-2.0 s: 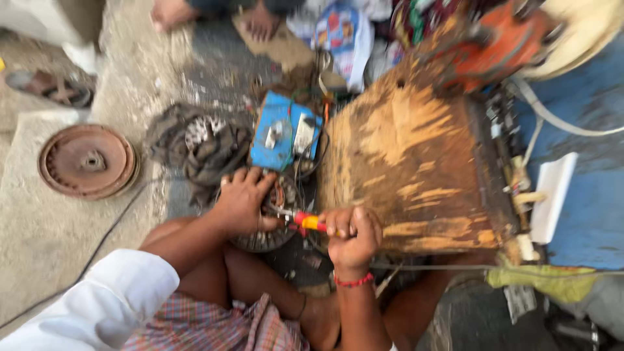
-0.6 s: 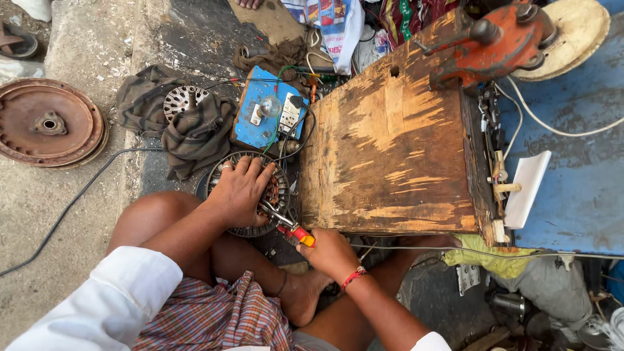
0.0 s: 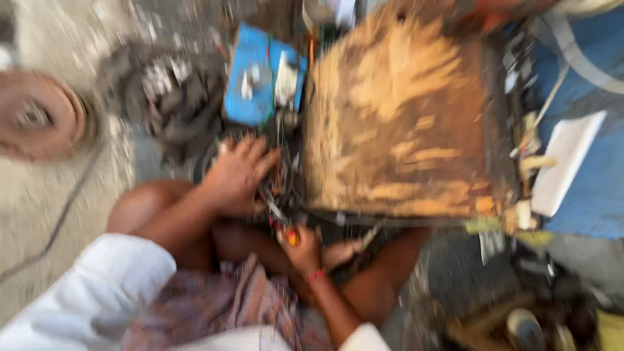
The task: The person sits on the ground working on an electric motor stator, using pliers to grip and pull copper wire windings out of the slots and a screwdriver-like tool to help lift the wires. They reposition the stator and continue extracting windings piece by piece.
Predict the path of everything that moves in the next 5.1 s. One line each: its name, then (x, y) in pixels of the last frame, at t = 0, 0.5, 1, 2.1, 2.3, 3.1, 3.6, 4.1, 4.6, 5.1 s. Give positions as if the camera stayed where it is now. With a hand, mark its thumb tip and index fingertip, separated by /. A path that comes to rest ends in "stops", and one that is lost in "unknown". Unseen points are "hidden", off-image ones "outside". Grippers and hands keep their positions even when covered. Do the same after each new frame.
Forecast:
red and yellow handled snips: (284, 224) (299, 194) (290, 204) (299, 180) (303, 195) (302, 233) (295, 234) (293, 225) stops
round motor stator with copper windings: (246, 181) (243, 168) (241, 166) (245, 168) (267, 190) (258, 188) stops
left hand: (262, 206)/(278, 145) (260, 193)/(260, 133) (259, 193)/(259, 131) (262, 200)/(272, 147) (269, 221)/(293, 173) (256, 223)/(285, 160) (243, 192)/(239, 152) (242, 190)/(244, 155) (254, 201)/(245, 147) (256, 209)/(251, 149)
right hand: (276, 233)/(288, 233) (321, 197)/(325, 198) (286, 223)/(288, 219) (318, 173)/(324, 170) (315, 186)/(319, 182) (300, 251)/(310, 244) (293, 250)/(302, 235) (295, 240)/(303, 223) (285, 242)/(287, 234) (290, 241)/(301, 221)

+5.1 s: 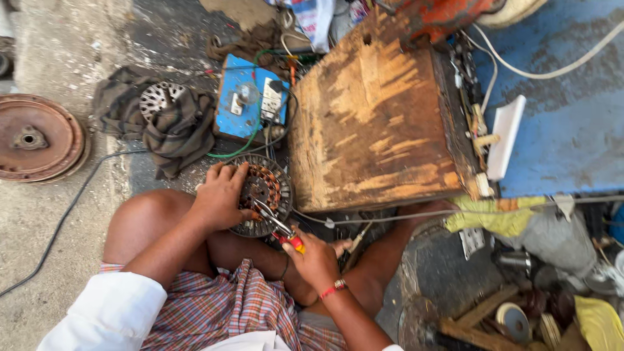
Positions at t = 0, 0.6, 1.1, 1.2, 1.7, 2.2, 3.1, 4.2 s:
red and yellow handled snips: (286, 234) (280, 234) (288, 235) (291, 232) (305, 221) (305, 204) (308, 272) (296, 261)
round motor stator with copper windings: (252, 195) (250, 191) (252, 194) (252, 193) (250, 197) (251, 197) (266, 211) (262, 209)
left hand: (251, 218)/(244, 162) (249, 214)/(244, 157) (266, 221)/(259, 155) (260, 226)/(260, 160) (264, 221)/(263, 162) (267, 226)/(276, 171) (264, 243)/(285, 188) (257, 243)/(279, 186)
right hand: (285, 247)/(294, 228) (278, 252)/(279, 245) (287, 255)/(293, 246) (291, 249)/(300, 241) (319, 240)/(332, 227) (334, 205)/(337, 203) (311, 293)/(313, 289) (301, 282)/(310, 275)

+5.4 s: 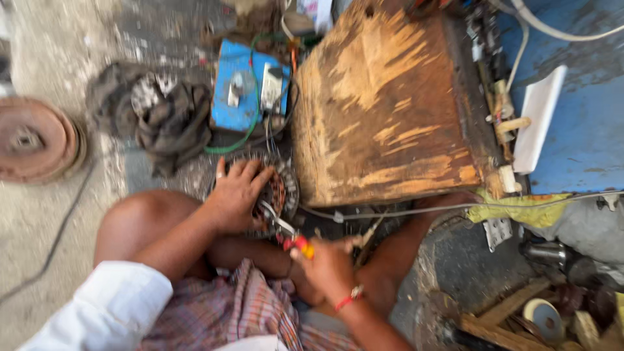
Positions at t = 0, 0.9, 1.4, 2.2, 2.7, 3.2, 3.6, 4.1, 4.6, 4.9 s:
red and yellow handled snips: (294, 239) (291, 226) (285, 242) (292, 217) (300, 203) (304, 213) (304, 216) (311, 214) (313, 202) (300, 208)
round motor stator with copper windings: (256, 194) (253, 187) (252, 192) (248, 189) (248, 190) (252, 190) (250, 191) (250, 191) (252, 192) (270, 207)
left hand: (260, 227)/(269, 165) (259, 217)/(261, 153) (254, 222)/(266, 163) (257, 219)/(259, 155) (264, 215)/(256, 152) (260, 219)/(262, 156) (259, 222)/(261, 158) (266, 217)/(264, 158) (268, 220)/(263, 155) (277, 240)/(294, 183)
right hand: (293, 254)/(310, 252) (289, 243)/(302, 239) (280, 254)/(287, 243) (304, 231)/(312, 223) (327, 205)/(325, 204) (317, 233)/(316, 208) (315, 238)/(317, 228) (314, 231)/(324, 222) (341, 209)/(340, 207) (315, 205)/(324, 193)

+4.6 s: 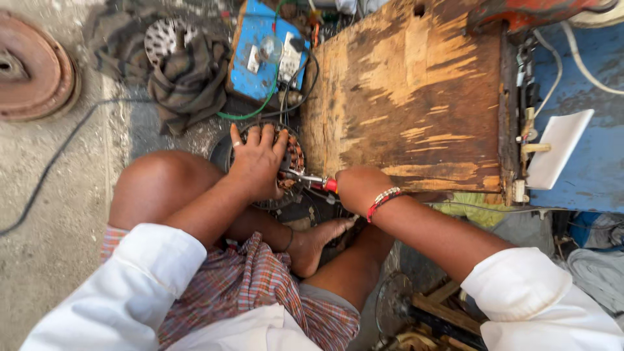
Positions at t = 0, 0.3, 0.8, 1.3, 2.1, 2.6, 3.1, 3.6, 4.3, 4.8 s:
red and yellow handled snips: (322, 182) (310, 187) (322, 230) (307, 221) (289, 222) (286, 223) (309, 223) (308, 225) (305, 234) (305, 236)
round motor stator with copper windings: (264, 166) (278, 182) (281, 184) (276, 180) (272, 175) (267, 169) stops
left hand: (277, 195)/(280, 130) (281, 214)/(304, 162) (280, 215)/(300, 162) (275, 210)/(291, 155) (279, 203)/(286, 146) (262, 201)/(277, 141) (271, 196)/(271, 164) (264, 178)/(263, 170) (274, 193)/(275, 165) (286, 198)/(285, 189)
right hand: (349, 193)/(347, 190) (325, 186)/(334, 175) (322, 243)/(329, 235) (303, 232)/(312, 226) (282, 227)/(288, 225) (282, 225)/(283, 226) (302, 234)/(308, 225) (311, 245)/(307, 228) (310, 256)/(305, 238) (313, 259)/(307, 240)

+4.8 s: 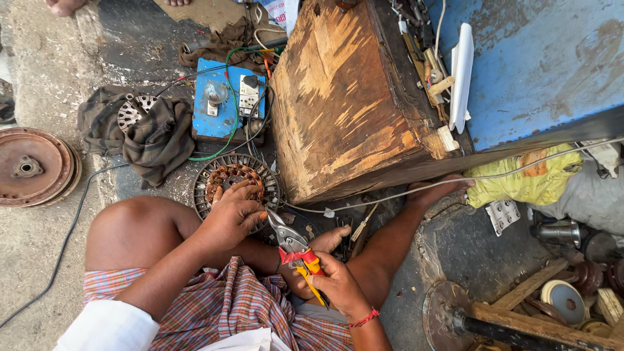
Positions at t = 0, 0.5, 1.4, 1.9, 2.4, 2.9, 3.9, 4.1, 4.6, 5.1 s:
red and yellow handled snips: (299, 254) (307, 249) (310, 256) (314, 262) (305, 249) (298, 248) (285, 239) (289, 243) (282, 250) (279, 259)
left hand: (264, 219)/(263, 212) (271, 207)/(269, 205) (290, 230)/(282, 223) (269, 198)/(263, 199) (247, 224)/(231, 165) (229, 230)/(244, 171) (231, 213)/(226, 204) (254, 257)/(253, 250) (273, 246)/(283, 243) (271, 256)/(281, 255)
right hand: (311, 277)/(303, 259) (316, 273)/(311, 252) (314, 279)/(309, 259) (320, 285)/(316, 265) (316, 274)/(309, 255) (308, 268)/(302, 244) (303, 257)/(305, 242) (305, 259)/(311, 251) (297, 268)/(305, 258) (292, 280)/(297, 262)

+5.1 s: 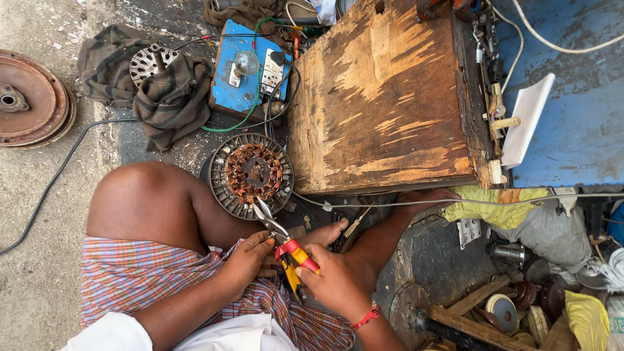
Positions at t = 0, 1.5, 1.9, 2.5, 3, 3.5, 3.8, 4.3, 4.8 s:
red and yellow handled snips: (287, 247) (279, 251) (283, 252) (279, 252) (270, 255) (275, 251) (283, 240) (296, 234) (304, 226)
left hand: (271, 241)/(280, 241) (264, 242)/(271, 236) (265, 243)/(271, 236) (260, 242)/(268, 231) (252, 242)/(255, 233) (243, 233)/(244, 222) (250, 144)/(248, 121) (247, 143)/(247, 137) (258, 140)/(253, 136)
right hand: (298, 269)/(303, 252) (283, 278)/(287, 263) (287, 277)/(292, 260) (280, 272)/(287, 256) (269, 277)/(276, 275) (277, 277)/(288, 270) (295, 264)/(310, 262) (299, 254)/(316, 260) (307, 244)/(317, 238)

